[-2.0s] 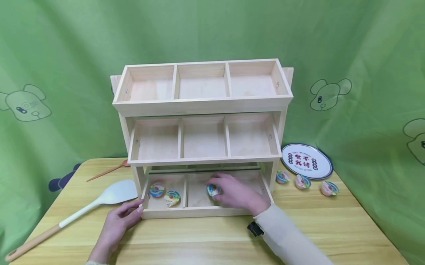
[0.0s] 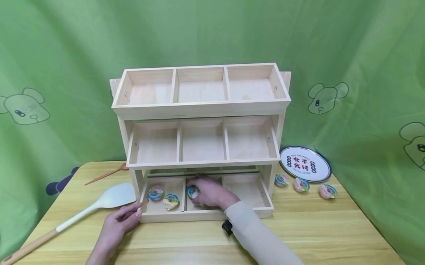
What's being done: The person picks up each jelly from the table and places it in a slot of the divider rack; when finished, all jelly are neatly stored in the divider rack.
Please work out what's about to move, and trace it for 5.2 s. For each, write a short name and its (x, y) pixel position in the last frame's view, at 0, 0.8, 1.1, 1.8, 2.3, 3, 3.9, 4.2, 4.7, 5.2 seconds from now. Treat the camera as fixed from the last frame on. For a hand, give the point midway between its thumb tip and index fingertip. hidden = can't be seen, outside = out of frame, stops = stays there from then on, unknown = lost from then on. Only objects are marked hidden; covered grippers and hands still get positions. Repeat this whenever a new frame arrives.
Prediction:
right hand: (201, 193) (219, 190) (227, 192) (240, 196) (250, 201) (267, 203) (289, 202) (300, 199) (316, 191) (326, 188)

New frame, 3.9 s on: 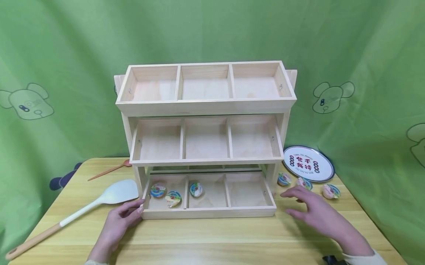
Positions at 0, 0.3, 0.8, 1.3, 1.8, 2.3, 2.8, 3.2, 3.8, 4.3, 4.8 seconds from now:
rainbow-lidded jelly cup: (331, 191) (331, 191) (331, 191) (331, 191) (332, 192) (332, 193) (330, 197) (323, 200) (315, 205) (307, 208) (301, 206)
right hand: (292, 201) (303, 198) (319, 191) (329, 188) (330, 186) (332, 189) (328, 194) (322, 198) (313, 202) (305, 205) (298, 204)

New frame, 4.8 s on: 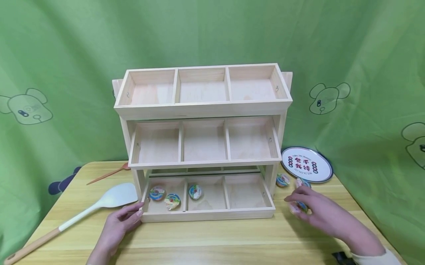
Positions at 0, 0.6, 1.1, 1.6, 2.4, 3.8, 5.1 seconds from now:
rainbow-lidded jelly cup: (298, 207) (282, 203) (269, 205) (252, 204) (234, 201) (214, 199) (214, 198)
right hand: (297, 205) (282, 203) (269, 204) (253, 203) (236, 201) (218, 200) (219, 199)

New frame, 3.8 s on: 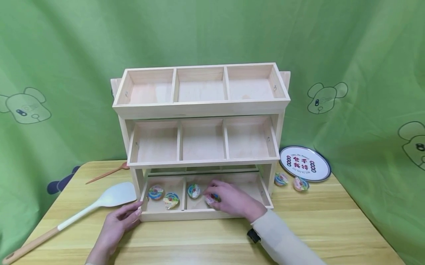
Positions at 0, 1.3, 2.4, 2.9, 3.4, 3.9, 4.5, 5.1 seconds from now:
right hand: (216, 199) (217, 198) (242, 200) (253, 204) (267, 204) (275, 203) (295, 193) (306, 181)

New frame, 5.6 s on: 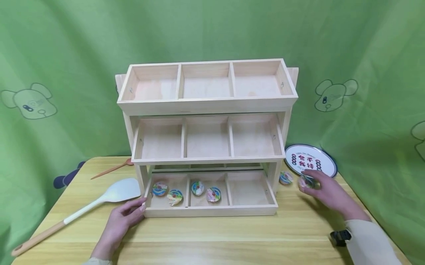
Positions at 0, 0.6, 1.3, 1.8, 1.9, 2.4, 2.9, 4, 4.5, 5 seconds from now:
rainbow-lidded jelly cup: (307, 182) (307, 183) (308, 186) (311, 191) (310, 192) (304, 194) (298, 196) (279, 195) (269, 195) (260, 192)
right hand: (309, 179) (307, 181) (309, 185) (310, 189) (309, 191) (303, 193) (297, 194) (279, 195) (268, 194) (261, 192)

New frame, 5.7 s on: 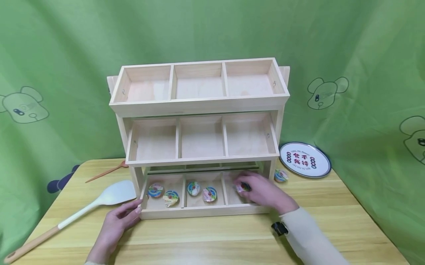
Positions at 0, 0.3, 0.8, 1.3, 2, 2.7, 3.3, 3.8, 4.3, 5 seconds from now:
rainbow-lidded jelly cup: (242, 188) (238, 185) (234, 183) stops
right hand: (246, 188) (242, 185) (237, 182) (238, 182) (253, 182) (269, 189) (283, 188) (291, 186) (289, 179) (285, 175)

